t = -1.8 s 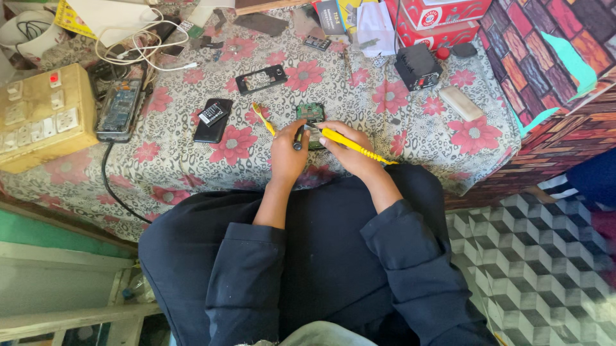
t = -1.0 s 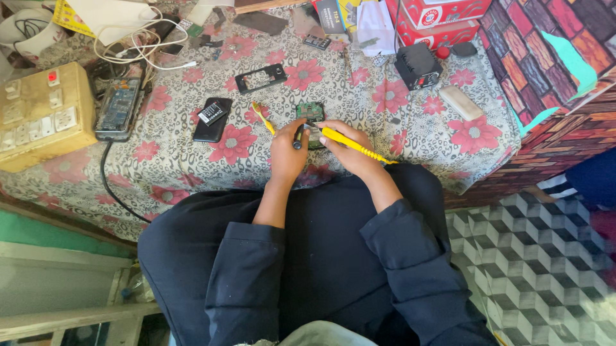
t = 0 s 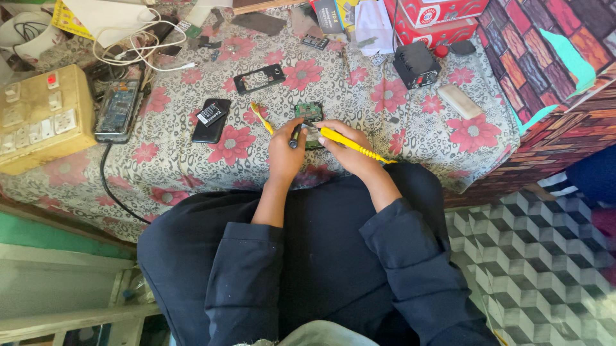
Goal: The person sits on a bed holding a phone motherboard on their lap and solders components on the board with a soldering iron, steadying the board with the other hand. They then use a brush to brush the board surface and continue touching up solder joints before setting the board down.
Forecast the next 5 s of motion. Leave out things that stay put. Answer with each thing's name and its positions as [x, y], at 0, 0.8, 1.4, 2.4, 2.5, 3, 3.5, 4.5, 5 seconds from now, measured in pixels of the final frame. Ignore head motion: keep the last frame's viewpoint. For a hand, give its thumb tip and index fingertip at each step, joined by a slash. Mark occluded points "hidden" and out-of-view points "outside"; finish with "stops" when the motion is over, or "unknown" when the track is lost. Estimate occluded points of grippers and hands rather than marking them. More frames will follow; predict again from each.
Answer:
yellow soldering iron: [346, 141] [357, 140] [361, 136] stops
right hand: [321, 140]/[319, 125] [327, 130]/[324, 124] [332, 125]/[334, 121] [333, 124]/[333, 119] stops

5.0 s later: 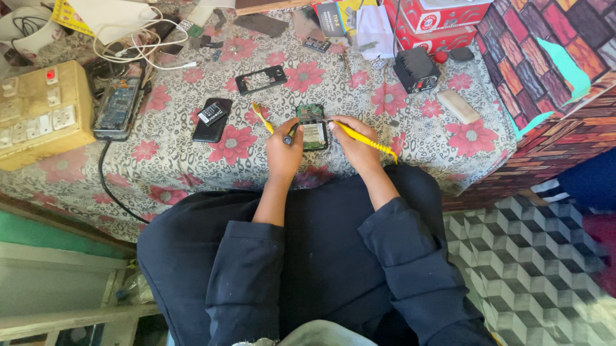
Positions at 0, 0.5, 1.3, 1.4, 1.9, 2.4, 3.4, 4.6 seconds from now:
yellow toothbrush: [266, 122] [254, 126] [253, 128] [253, 128] [254, 127] [255, 127] [266, 122] [268, 120]

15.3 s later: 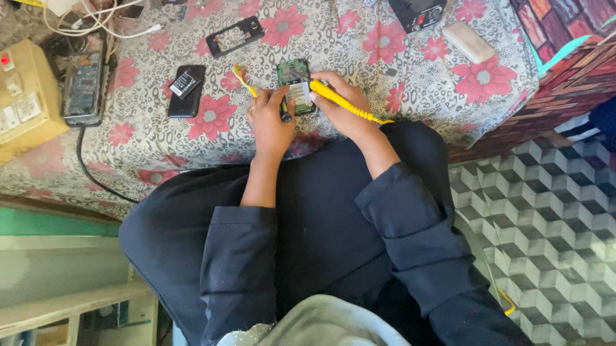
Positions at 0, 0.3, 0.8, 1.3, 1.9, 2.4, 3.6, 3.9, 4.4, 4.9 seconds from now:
yellow soldering iron: [340, 100] [340, 100] [342, 97] [349, 93] [349, 91] [354, 87] [356, 85] [358, 85] [361, 81] [363, 82]
small screwdriver with black cap: [285, 109] [283, 108] [285, 106] [263, 98] [256, 92] [261, 89] stops
left hand: [292, 103]/[286, 88] [291, 102]/[286, 88] [292, 100]/[287, 87] [277, 86]/[276, 89] [264, 81]/[272, 88] [270, 80]/[274, 89] stops
right hand: [312, 96]/[315, 78] [311, 96]/[315, 78] [313, 94]/[314, 78] [320, 90]/[319, 78] [319, 89]/[320, 75] [327, 84]/[328, 73] [329, 84]/[329, 73] [330, 83]/[330, 71] [334, 78]/[335, 66] [336, 80]/[336, 67]

